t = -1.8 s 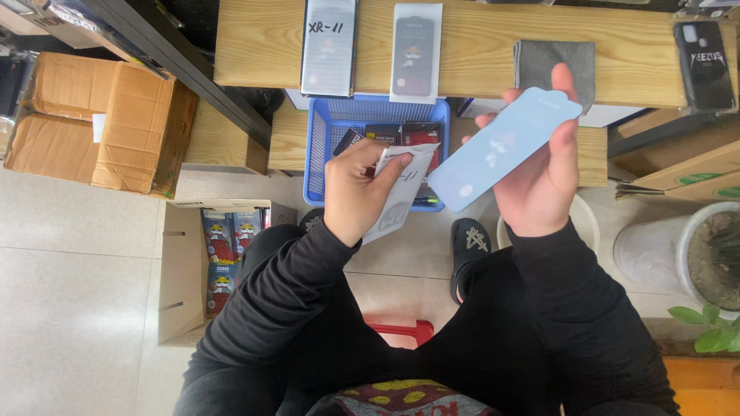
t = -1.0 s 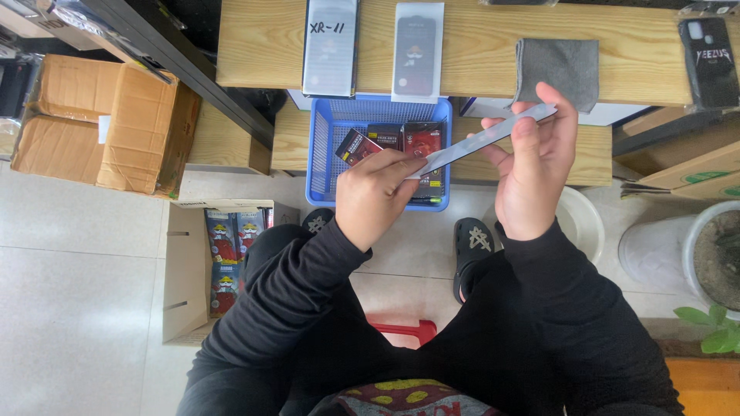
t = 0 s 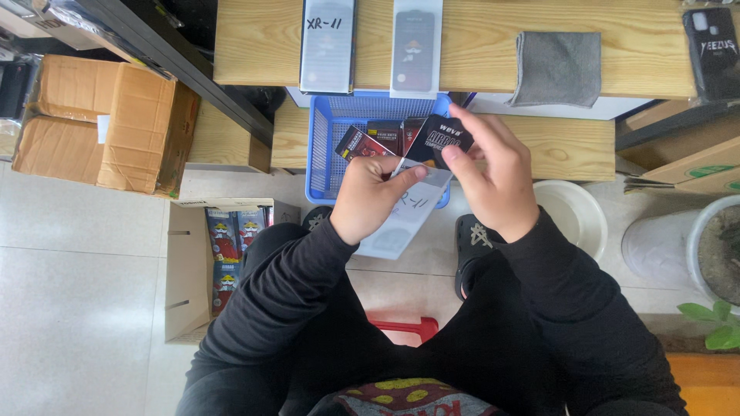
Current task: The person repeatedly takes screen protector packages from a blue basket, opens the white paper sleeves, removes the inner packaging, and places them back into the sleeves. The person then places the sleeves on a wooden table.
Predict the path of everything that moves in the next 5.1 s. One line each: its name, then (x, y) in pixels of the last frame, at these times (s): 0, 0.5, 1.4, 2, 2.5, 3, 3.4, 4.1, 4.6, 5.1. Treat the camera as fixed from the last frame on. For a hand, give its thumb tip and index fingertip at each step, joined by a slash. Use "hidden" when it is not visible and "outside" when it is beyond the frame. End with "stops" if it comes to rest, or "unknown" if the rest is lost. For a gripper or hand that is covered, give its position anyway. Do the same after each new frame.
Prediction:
white paper sleeve marked XR-11: (402, 213) (394, 208) (406, 199) (403, 181) (378, 157) (404, 190) (417, 175) (319, 29) (326, 33) (327, 30)
left hand: (420, 168)/(421, 174) (405, 161)/(406, 165) (423, 169)/(420, 163) (402, 145)/(399, 147) (359, 122)/(371, 139) (406, 162)/(397, 175) (405, 208)/(403, 183) (312, 55)/(307, 41) (342, 54)/(310, 45) (351, 68)/(315, 39)
right hand: (448, 145)/(452, 105) (414, 181)/(410, 146) (436, 168)/(431, 152) (409, 173)/(407, 150) (374, 214)/(375, 231) (426, 133)/(414, 148) (447, 107)/(436, 121) (447, 80)/(446, 92) (416, 77)/(441, 64) (441, 81)/(449, 75)

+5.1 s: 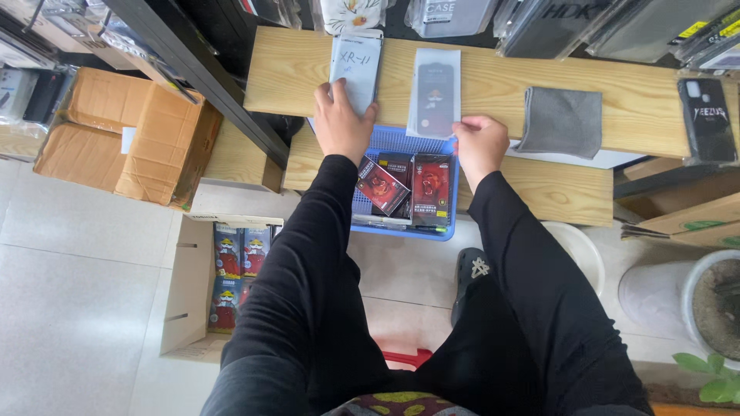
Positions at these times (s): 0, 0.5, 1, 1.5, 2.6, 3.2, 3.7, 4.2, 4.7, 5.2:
plain translucent white sleeve: (436, 94) (441, 102) (442, 107) (442, 100) (441, 184) (442, 178) (418, 201) (421, 198) (449, 262) (462, 291)
Weva screen protector with blue backing: hidden hidden hidden hidden (438, 185) (436, 172) (415, 194) (418, 184) (452, 233) (487, 217)
left hand: (373, 109)/(342, 82) (384, 108)/(350, 79) (402, 145)/(388, 124) (391, 155)/(379, 138) (416, 167)/(441, 180) (429, 173)/(431, 189) (416, 178)/(440, 180) (422, 186)/(444, 205) (451, 241)/(477, 247) (460, 267)/(483, 264)
right hand: (455, 127)/(462, 122) (448, 130)/(451, 141) (451, 137)/(449, 144) (457, 128)/(456, 134) (407, 222)/(409, 233) (422, 215)/(423, 216) (399, 240)/(399, 238) (406, 237)/(401, 231) (508, 202)/(457, 155) (553, 175)/(496, 149)

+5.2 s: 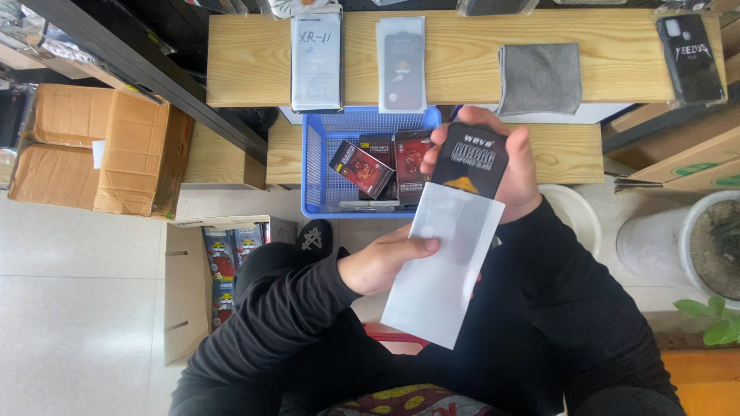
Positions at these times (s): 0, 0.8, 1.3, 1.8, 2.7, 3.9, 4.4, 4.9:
plain translucent white sleeve: (443, 265) (423, 243) (418, 240) (396, 208) (383, 187) (370, 189) (350, 178) (392, 204)
Weva screen protector with blue backing: (462, 185) (437, 202) (418, 221) (397, 208) (390, 203) (376, 193) (358, 178) (395, 209)
left hand: (441, 241)/(465, 235) (404, 193)/(466, 207) (394, 192)/(448, 192) (369, 175)/(426, 174) (397, 195)/(416, 174) (343, 151)/(389, 147) (324, 144)/(387, 143) (371, 169)/(415, 167)
right hand: (526, 132)/(464, 112) (487, 128)/(434, 129) (455, 145)/(407, 154) (439, 185)/(408, 131) (473, 135)/(443, 110) (390, 248)/(363, 188) (379, 295)/(338, 243) (419, 203)/(389, 149)

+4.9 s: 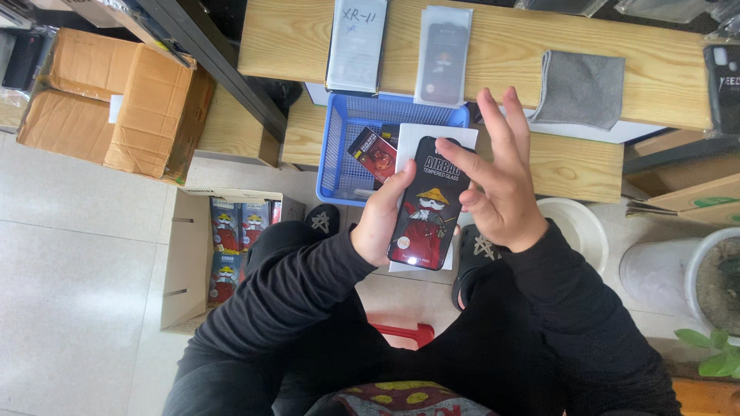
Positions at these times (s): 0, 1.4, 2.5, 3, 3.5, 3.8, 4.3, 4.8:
plain translucent white sleeve: (428, 198) (435, 206) (433, 204) (427, 194) (421, 184) (419, 182) (377, 145) (356, 135)
Weva screen protector with blue backing: (430, 203) (437, 213) (434, 206) (437, 198) (424, 186) (427, 186) (385, 146) (364, 129)
left hand: (413, 159)/(455, 163) (427, 171)/(466, 186) (420, 171)/(455, 182) (423, 158)/(449, 151) (403, 153)/(439, 151) (405, 150)/(435, 154) (355, 115)/(414, 111) (327, 106)/(377, 89)
right hand: (464, 200)/(437, 140) (470, 208)/(447, 144) (465, 203)/(451, 137) (435, 218)/(432, 142) (460, 191)/(464, 116) (473, 187)/(468, 112) (429, 224)/(418, 154) (415, 261)/(396, 195)

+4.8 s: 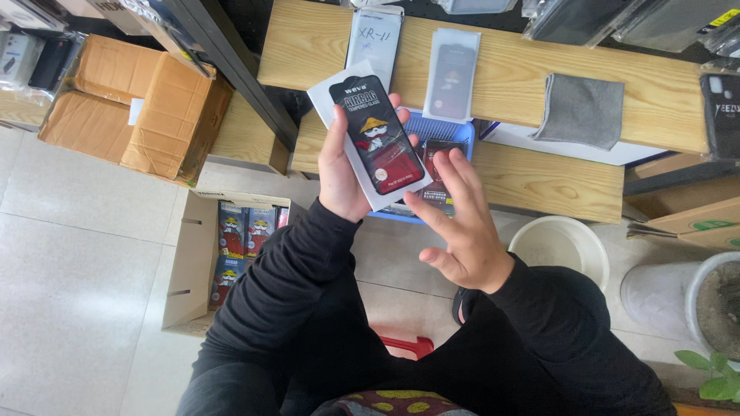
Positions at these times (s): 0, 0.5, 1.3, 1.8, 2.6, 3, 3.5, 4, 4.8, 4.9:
plain translucent white sleeve: (369, 141) (371, 146) (384, 159) (427, 197) (444, 182) (412, 170) (424, 173) (425, 170) (433, 159) (435, 161)
Weva screen protector with blue backing: (377, 135) (384, 140) (403, 154) (455, 182) (459, 194) (517, 192) (516, 184) (514, 183) (548, 154) (555, 148)
left hand: (344, 112)/(390, 100) (351, 117)/(401, 109) (389, 125)/(400, 115) (458, 212)/(458, 137) (467, 207)/(436, 124) (405, 145)/(421, 149) (426, 152)/(420, 162) (426, 159)/(417, 162) stops
right hand: (421, 260)/(405, 197) (437, 248)/(422, 187) (431, 274)/(409, 213) (472, 236)/(444, 174) (469, 186)/(474, 129) (582, 153)/(516, 116) (583, 145)/(521, 110) (576, 146)/(519, 112) (632, 132)/(601, 93) (644, 133)/(614, 96)

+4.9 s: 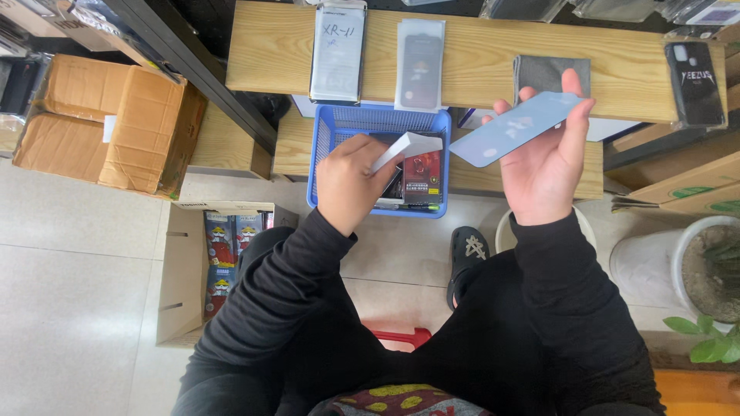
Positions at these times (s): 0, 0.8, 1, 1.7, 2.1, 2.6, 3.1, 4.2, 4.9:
plain translucent white sleeve: (404, 151) (417, 162) (426, 164) (409, 189) (396, 163) (399, 159) (413, 202) (422, 144) (329, 68)
Weva screen protector with blue backing: (517, 128) (489, 132) (466, 143) (408, 192) (395, 170) (398, 164) (412, 207) (421, 148) (329, 71)
left hand: (396, 156)/(386, 157) (405, 168)/(411, 158) (413, 171)/(419, 163) (420, 165)/(418, 165) (395, 133)/(395, 140) (382, 139)/(381, 149) (421, 158)/(408, 173) (416, 172)/(413, 151) (330, 87)/(300, 42)
right hand: (595, 106)/(569, 72) (550, 109)/(547, 95) (508, 122)/(517, 102) (437, 161)/(437, 149) (392, 205)/(391, 212) (381, 191)/(374, 195) (425, 157)/(439, 190) (424, 143)/(417, 148) (482, 101)/(473, 120)

